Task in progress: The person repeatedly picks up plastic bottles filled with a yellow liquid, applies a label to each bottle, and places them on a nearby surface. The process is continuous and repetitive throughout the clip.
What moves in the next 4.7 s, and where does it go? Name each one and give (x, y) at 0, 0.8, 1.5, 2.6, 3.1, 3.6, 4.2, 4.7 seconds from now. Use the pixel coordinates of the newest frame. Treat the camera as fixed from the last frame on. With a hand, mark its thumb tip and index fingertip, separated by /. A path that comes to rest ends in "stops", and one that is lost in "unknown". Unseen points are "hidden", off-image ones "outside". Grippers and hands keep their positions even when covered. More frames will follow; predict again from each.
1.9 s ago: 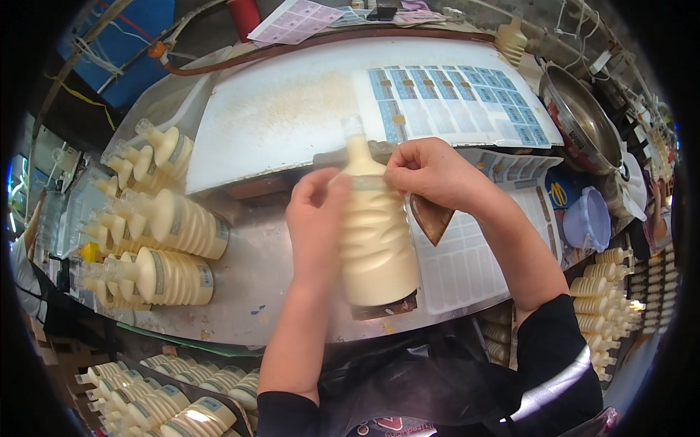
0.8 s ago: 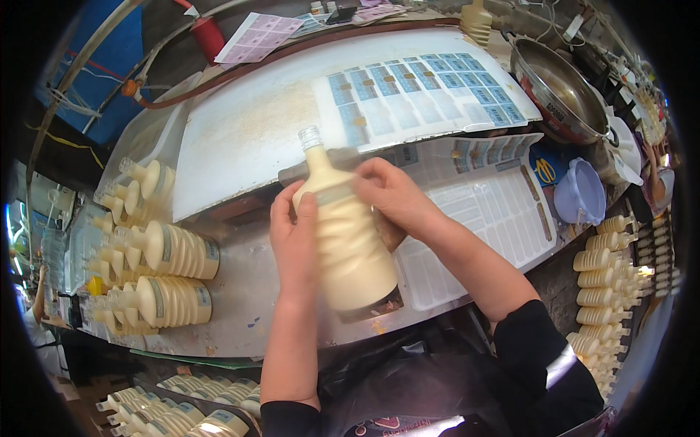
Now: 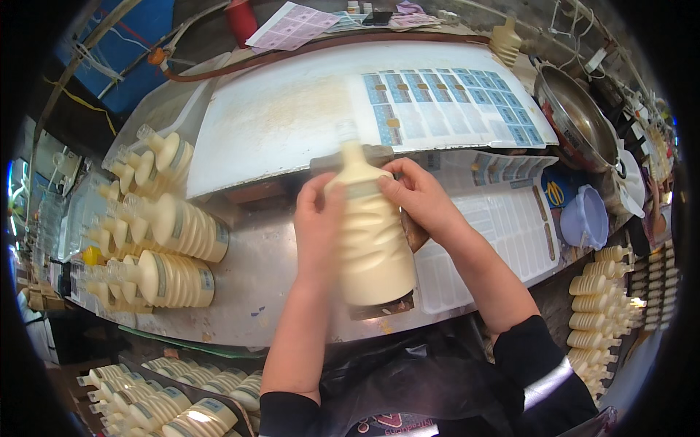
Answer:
flat brown scraper: (415, 233) (426, 218) (419, 234) (414, 231) (406, 261) (408, 236) (411, 231) (417, 255)
left hand: (329, 183)/(333, 177) (315, 196)/(325, 183) (339, 194)/(329, 176) (334, 200)/(313, 180) (345, 218)/(329, 183) (320, 191)/(325, 179) (319, 188)/(330, 180) (335, 215)/(338, 191)
right hand: (380, 178)/(382, 178) (401, 173)/(388, 181) (389, 177)/(382, 170) (393, 176)/(380, 174) (392, 205)/(376, 194) (379, 179)/(378, 175) (385, 171)/(377, 174) (405, 196)/(386, 185)

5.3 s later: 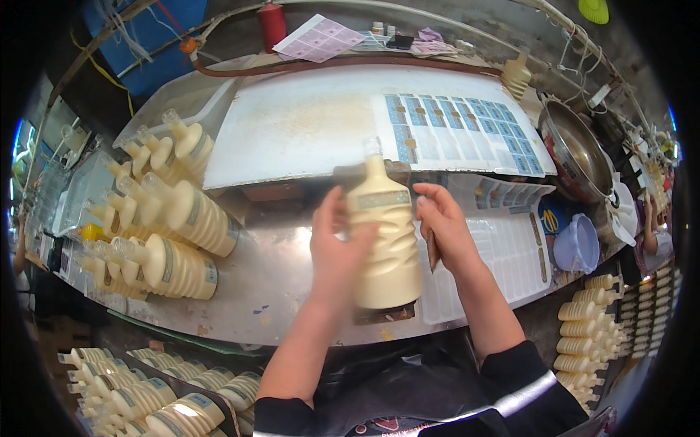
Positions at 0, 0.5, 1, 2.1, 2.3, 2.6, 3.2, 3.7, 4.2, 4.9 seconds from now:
cream ribbed bottle: (384, 239) (379, 244) (376, 240) (382, 250) (384, 245) (380, 240) (374, 241) (378, 245) (369, 241) (373, 236)
flat brown scraper: (432, 248) (420, 241) (406, 162) (353, 159) (370, 154) (376, 164) (405, 163) (407, 165) (409, 168) (511, 213)
narrow blue strip label: (383, 200) (375, 202) (372, 199) hidden hidden (364, 202) (367, 202) (365, 201) (363, 200) (368, 197)
left hand: (371, 223)/(344, 194) (347, 196)/(347, 194) (330, 188)/(348, 188) (386, 220)/(351, 189) (384, 220)/(348, 190) (373, 206)/(342, 188) (337, 196)/(345, 193) (335, 192)/(343, 180) (332, 199)/(337, 195) (362, 281)/(333, 253)
right hand: (418, 199)/(409, 193) (397, 191)/(397, 193) (411, 159)/(410, 145) (364, 167)/(365, 144) (381, 160)/(381, 133) (386, 167)/(388, 140) (412, 168)/(419, 144) (330, 175)/(336, 160) (414, 172)/(423, 148) (513, 183)/(514, 177)

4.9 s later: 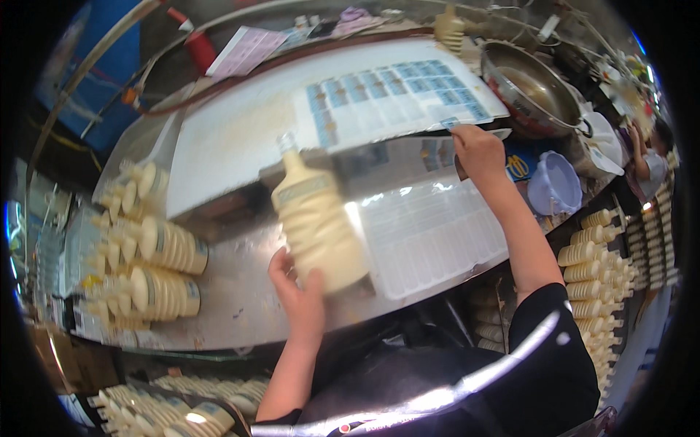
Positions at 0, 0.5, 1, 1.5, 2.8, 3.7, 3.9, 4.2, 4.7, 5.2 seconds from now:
flat brown scraper: (462, 167) (427, 226) (378, 296) (378, 300) (377, 295) (327, 273) (358, 248) (336, 268) (311, 273) (334, 300)
blue barcode label: (450, 125) (330, 271) (330, 266) (331, 269) (332, 268) (339, 268) (340, 268) (333, 273) (335, 269) (337, 265)
left hand: (314, 270)/(284, 250) (312, 265)/(290, 248) (322, 271)/(290, 250) (325, 274)/(288, 251) (326, 275)/(286, 249) (299, 269)/(283, 249) (317, 258)/(284, 243) (302, 260)/(286, 245) (285, 267)/(293, 255) (273, 259)/(284, 247)
right hand: (456, 136)/(456, 129) (362, 278)/(350, 273) (345, 266)/(353, 235) (342, 274)/(352, 237) (349, 254)/(348, 236) (333, 279)/(324, 257) (365, 250)/(366, 227) (351, 262)/(345, 246) (331, 287)/(317, 278) (356, 305)/(346, 304)

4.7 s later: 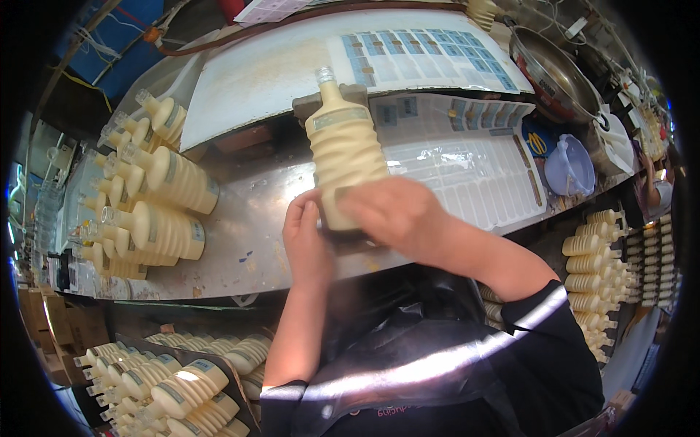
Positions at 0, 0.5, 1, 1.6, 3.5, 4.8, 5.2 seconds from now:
cream ribbed bottle: (347, 154) (348, 159) (345, 164) (353, 159) (207, 173) stops
cream ribbed bottle: hidden hidden hidden hidden (545, 286) (345, 166) (339, 170)
flat brown scraper: (347, 201) (365, 236) (388, 182) (422, 179) (577, 321) (401, 224) (484, 208)
narrow blue strip label: (340, 117) (339, 119) (347, 120) (348, 131) (202, 163) stops
blue barcode label: (359, 213) (363, 208) (362, 216) (388, 210) (241, 190) stops
left hand: (310, 202)/(320, 191) (300, 191)/(311, 180) (325, 103)/(314, 85) (324, 71)/(309, 71) (381, 130)/(379, 104) (346, 182)/(304, 155) (336, 198)/(303, 167)
right hand: (365, 219)/(354, 205) (386, 245)/(379, 240) (397, 182)/(398, 164) (423, 175)/(427, 157) (578, 284)/(578, 290) (368, 179)/(365, 166) (486, 175)/(487, 166)

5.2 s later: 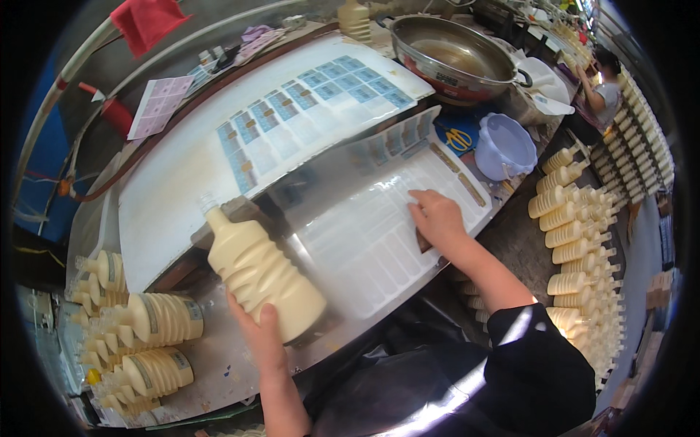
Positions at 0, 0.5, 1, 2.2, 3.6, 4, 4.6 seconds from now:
flat brown scraper: (423, 239) (417, 204) (420, 303) (465, 282) (303, 256) stops
narrow blue strip label: hidden hidden (404, 237) (440, 254) (246, 242) stops
left hand: (268, 306)/(232, 282) (258, 306)/(228, 284) (259, 302)/(229, 284) (265, 292)/(241, 272) (223, 254)/(224, 245) (216, 260)/(220, 246) (216, 261)/(219, 244)
right hand: (413, 206)/(411, 194) (416, 171)/(409, 161) (411, 272)/(399, 251) (452, 256)/(452, 256) (261, 229)/(268, 231) stops

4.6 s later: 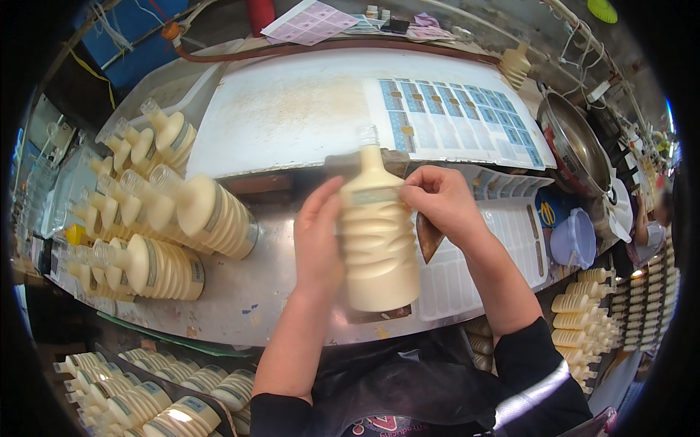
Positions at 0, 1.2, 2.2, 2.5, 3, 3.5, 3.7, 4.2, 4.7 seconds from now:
cream ribbed bottle: (378, 236) (376, 237) (369, 241) (366, 243) (376, 243) (376, 242) (375, 244) (385, 239) (382, 237)
flat brown scraper: (428, 236) (419, 240) (418, 263) (418, 271) (420, 264) (429, 260) (430, 263) (441, 239) (432, 237)
narrow blue strip label: (374, 196) (370, 196) (354, 207) (350, 213) (366, 215) (367, 216) (367, 217) (383, 201) (380, 196)
left hand: (336, 195)/(344, 180) (342, 195)/(338, 183) (324, 203)/(335, 182) (321, 206)/(333, 184) (336, 208)/(337, 186) (312, 205)/(335, 185) (306, 206)/(334, 185) (326, 197)/(353, 180) (349, 193)/(347, 178)
right hand: (402, 190)/(404, 197) (395, 185)/(393, 186) (400, 204)/(382, 187) (404, 211)/(386, 189) (397, 202)/(393, 194) (418, 195)/(394, 187) (418, 199)/(393, 186) (420, 190)/(398, 183) (410, 187)/(392, 186)

